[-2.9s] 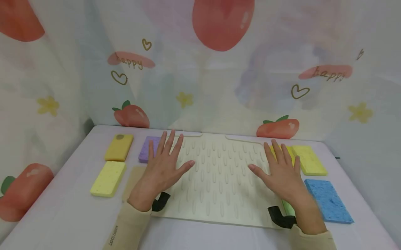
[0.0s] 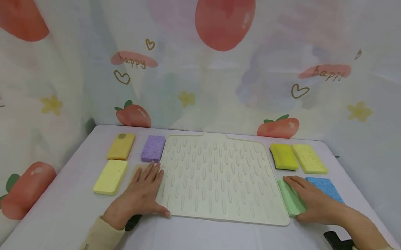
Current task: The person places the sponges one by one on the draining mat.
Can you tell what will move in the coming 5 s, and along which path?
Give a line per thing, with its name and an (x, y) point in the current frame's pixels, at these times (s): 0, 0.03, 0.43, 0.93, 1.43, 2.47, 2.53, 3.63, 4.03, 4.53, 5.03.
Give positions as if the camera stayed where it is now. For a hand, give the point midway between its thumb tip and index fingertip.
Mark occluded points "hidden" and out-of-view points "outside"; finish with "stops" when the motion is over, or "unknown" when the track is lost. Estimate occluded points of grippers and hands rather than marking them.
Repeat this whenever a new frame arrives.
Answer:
light green sponge: (294, 197) (294, 196) (287, 190) (257, 184) (236, 181) (198, 185) (197, 185) (169, 190) stops
right hand: (294, 196) (295, 196) (288, 189) (258, 183) (237, 180) (200, 187) (198, 187) (171, 190) (170, 189) (169, 189) (191, 178)

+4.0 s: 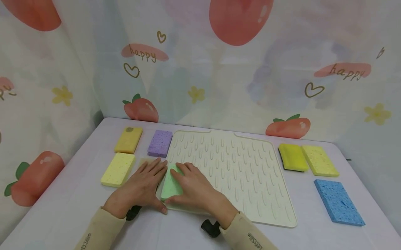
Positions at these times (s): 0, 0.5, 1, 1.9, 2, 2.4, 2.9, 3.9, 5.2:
right hand: (176, 185) (176, 185) (199, 175) (243, 173) (248, 173) (266, 169) (311, 171) (325, 187) unknown

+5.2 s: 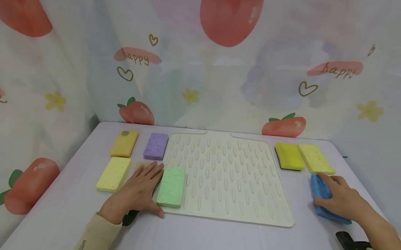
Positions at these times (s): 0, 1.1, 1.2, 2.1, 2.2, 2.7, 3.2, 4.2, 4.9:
blue sponge: hidden (284, 184) (280, 183) (245, 183) (241, 183) (221, 186) (209, 188) (202, 190) (204, 190)

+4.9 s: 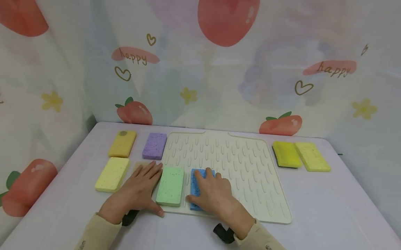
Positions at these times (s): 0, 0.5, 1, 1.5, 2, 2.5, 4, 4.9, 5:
right hand: (198, 184) (216, 170) (242, 161) (266, 159) (281, 157) (285, 158) (285, 155) (288, 154) (289, 153)

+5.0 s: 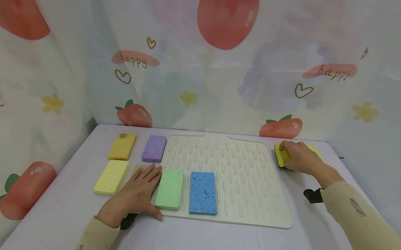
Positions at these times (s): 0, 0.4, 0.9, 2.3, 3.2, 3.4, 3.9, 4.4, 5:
bright yellow scouring sponge: (288, 156) (288, 154) (286, 157) (265, 173) (245, 185) (242, 186) (235, 191) (235, 193) (236, 194)
right hand: (289, 156) (289, 156) (285, 159) (262, 177) (242, 183) (239, 184) (232, 188) (231, 191) (230, 194)

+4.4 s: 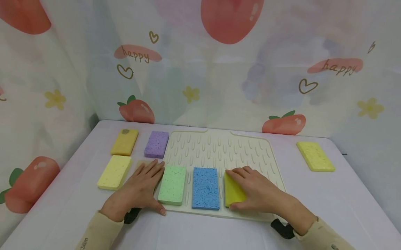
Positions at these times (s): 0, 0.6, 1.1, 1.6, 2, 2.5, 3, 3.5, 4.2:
right hand: (233, 188) (233, 190) (241, 176) (264, 162) (280, 159) (293, 157) (302, 154) (307, 155) (308, 153)

